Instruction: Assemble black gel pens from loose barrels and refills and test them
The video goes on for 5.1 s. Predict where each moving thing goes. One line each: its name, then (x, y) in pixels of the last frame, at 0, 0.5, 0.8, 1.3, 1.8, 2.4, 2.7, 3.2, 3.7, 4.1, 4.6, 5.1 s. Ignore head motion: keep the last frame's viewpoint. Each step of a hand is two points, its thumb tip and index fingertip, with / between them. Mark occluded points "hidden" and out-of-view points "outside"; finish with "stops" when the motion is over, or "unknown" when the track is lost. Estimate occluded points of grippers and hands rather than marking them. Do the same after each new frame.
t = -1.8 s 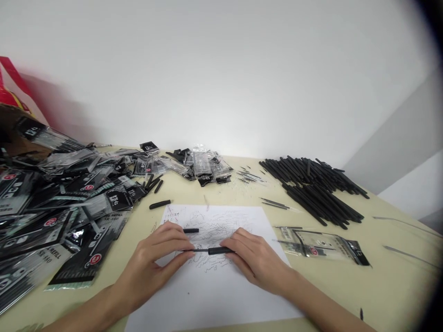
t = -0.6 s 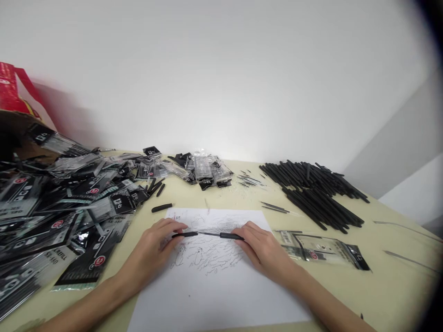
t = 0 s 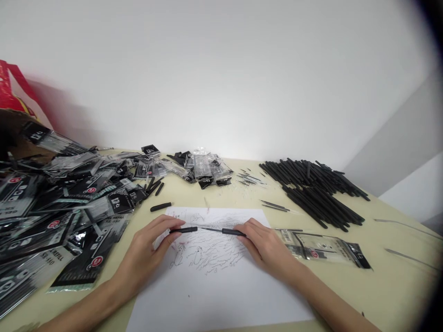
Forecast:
black pen barrel: (236, 232) (234, 236) (233, 237) (235, 238) (224, 248) (222, 249) (221, 248) (221, 248) (221, 249) (220, 251) stops
black pen grip section: (185, 230) (188, 235) (188, 236) (189, 240) (194, 245) (195, 245) (194, 246) (195, 246) (195, 247) stops
thin pen refill: (211, 229) (209, 235) (209, 237) (211, 239) hidden hidden hidden hidden hidden hidden hidden hidden
left hand: (178, 233)/(184, 226) (181, 238)/(187, 231) (179, 238)/(187, 234) (180, 239)/(188, 238) (185, 245)/(192, 242) (186, 245)/(192, 242) (188, 244)/(192, 238) (187, 246)/(191, 241) (188, 247)/(192, 242) (189, 247)/(192, 243) (189, 249)/(194, 243) (190, 252)/(198, 249)
right hand: (242, 237)/(235, 234) (239, 242)/(232, 238) (239, 242)/(231, 236) (242, 240)/(233, 234) (228, 254)/(222, 245) (228, 256)/(221, 246) (229, 255)/(221, 246) (228, 254)/(222, 245) (229, 256)/(221, 247) (228, 257)/(219, 248) (229, 255)/(220, 248) (227, 259)/(225, 257)

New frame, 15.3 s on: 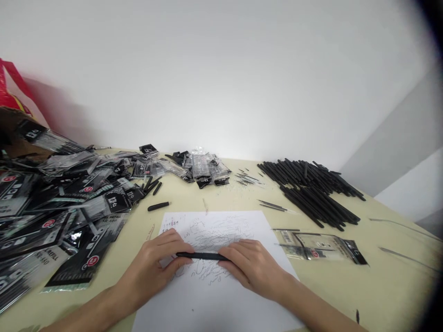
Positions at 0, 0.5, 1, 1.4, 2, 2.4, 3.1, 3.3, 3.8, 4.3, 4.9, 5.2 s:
black pen barrel: (215, 256) (215, 257) (215, 255) (214, 258) (214, 255) (213, 260) (213, 257) (212, 263) (211, 262) (222, 249) (238, 244) (240, 254)
black pen grip section: (190, 255) (191, 256) (190, 254) (190, 256) (194, 254) (192, 258) (193, 252) (194, 257) (191, 258) (195, 251) (215, 256) (217, 266)
left hand: (187, 255)/(196, 255) (188, 256)/(195, 257) (187, 254)/(195, 254) (187, 254)/(195, 255) (189, 254)/(202, 251) (187, 259)/(196, 259) (190, 253)/(198, 251) (190, 255)/(200, 254) (179, 261)/(192, 256) (189, 256)/(201, 243) (183, 247)/(193, 228) (184, 247)/(196, 233)
right hand: (222, 264)/(219, 258) (223, 263)/(222, 261) (224, 263)/(223, 258) (223, 265)/(221, 259) (230, 256)/(218, 250) (222, 264)/(219, 255) (220, 263)/(221, 270) (223, 266)/(218, 259) (214, 263)/(227, 289) (225, 258)/(215, 244) (222, 252)/(224, 253) (223, 262)/(223, 266)

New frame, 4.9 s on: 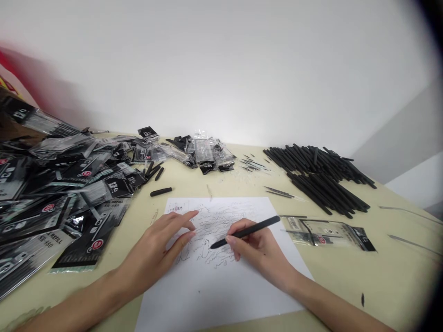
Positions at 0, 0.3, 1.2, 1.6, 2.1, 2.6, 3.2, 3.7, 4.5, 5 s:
black pen barrel: (246, 231) (247, 240) (240, 256) (240, 256) (244, 251) (254, 238) (239, 235) (239, 230) (237, 233) (235, 237)
black pen grip section: (221, 243) (223, 251) (215, 267) (215, 266) (221, 263) (225, 241) (215, 224) (212, 222) (210, 229) (209, 235)
black pen cap: (161, 191) (161, 191) (161, 191) (161, 191) (161, 191) (161, 191) (161, 196) (185, 218) (189, 226) (191, 235)
left hand: (188, 233)/(198, 214) (188, 233)/(200, 219) (190, 237)/(200, 230) (190, 237)/(200, 230) (191, 237)/(201, 230) (164, 200)/(168, 187) (160, 198)/(165, 189) (181, 218)/(190, 211) (182, 225)/(194, 220) (186, 231)/(196, 229)
right hand: (229, 238)/(230, 239) (229, 249)/(229, 252) (221, 270)/(215, 269) (222, 268)/(217, 268) (226, 261)/(223, 264) (233, 242)/(231, 243) (232, 235)/(222, 228) (240, 229)/(230, 225) (239, 231)/(229, 233) (236, 234)/(230, 235)

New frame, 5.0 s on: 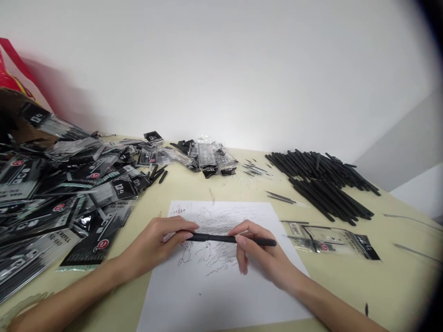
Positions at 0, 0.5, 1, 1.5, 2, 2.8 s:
black pen barrel: (237, 240) (223, 246) (217, 249) (224, 249) (288, 184) hidden
black pen cap: (195, 236) (195, 238) (194, 245) (200, 246) (266, 170) hidden
left hand: (188, 233)/(198, 231) (193, 232)/(199, 233) (189, 244)/(197, 249) (178, 243)/(180, 260) (177, 216)/(182, 207) (167, 214)/(174, 213)
right hand: (238, 237)/(232, 238) (233, 242)/(216, 241) (229, 256)/(216, 252) (227, 254)/(216, 250) (289, 190)/(278, 181) (317, 200)/(312, 197)

